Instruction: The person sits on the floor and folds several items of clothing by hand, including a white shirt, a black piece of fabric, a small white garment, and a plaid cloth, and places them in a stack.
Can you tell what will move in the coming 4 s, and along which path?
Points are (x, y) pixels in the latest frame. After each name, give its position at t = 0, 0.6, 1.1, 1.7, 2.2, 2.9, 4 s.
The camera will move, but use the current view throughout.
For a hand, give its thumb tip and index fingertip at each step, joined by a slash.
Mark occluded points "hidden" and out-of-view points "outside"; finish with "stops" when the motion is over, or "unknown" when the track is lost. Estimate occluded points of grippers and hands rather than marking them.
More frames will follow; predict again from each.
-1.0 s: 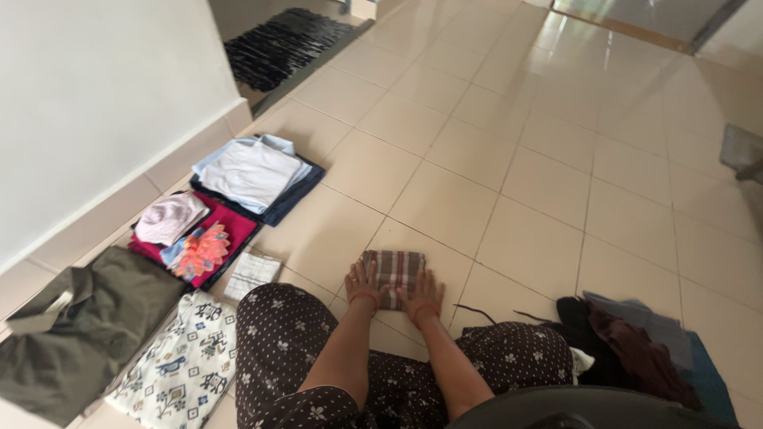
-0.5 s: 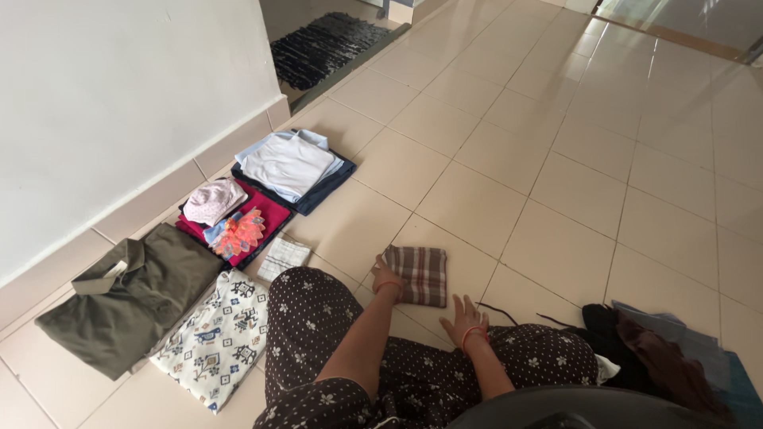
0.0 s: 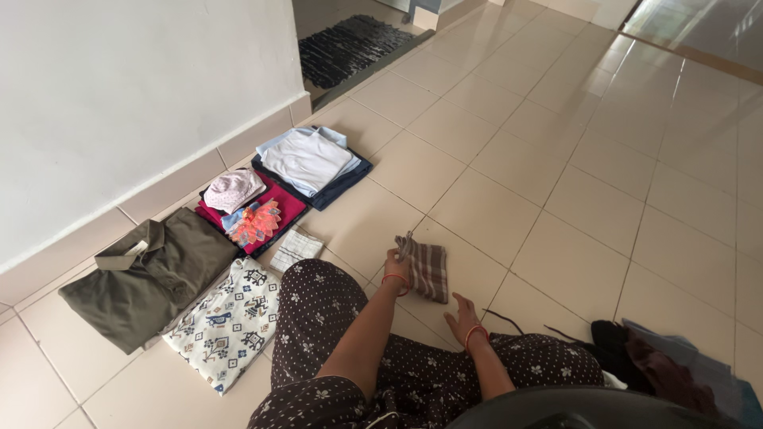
folded brown plaid cloth: (423, 268) (378, 228) (348, 205) (346, 227) stops
left hand: (410, 256)/(398, 249) (374, 213)/(362, 210) (332, 195)/(325, 190) (336, 239)/(323, 236) (368, 230)/(356, 208) (399, 226)/(393, 218) (299, 253)/(279, 240)
right hand: (445, 312)/(454, 292) (441, 315)/(447, 292) (443, 315)/(446, 294) (441, 315)/(445, 295) (442, 314)/(444, 297) (500, 298)/(503, 287) (541, 320)/(550, 314)

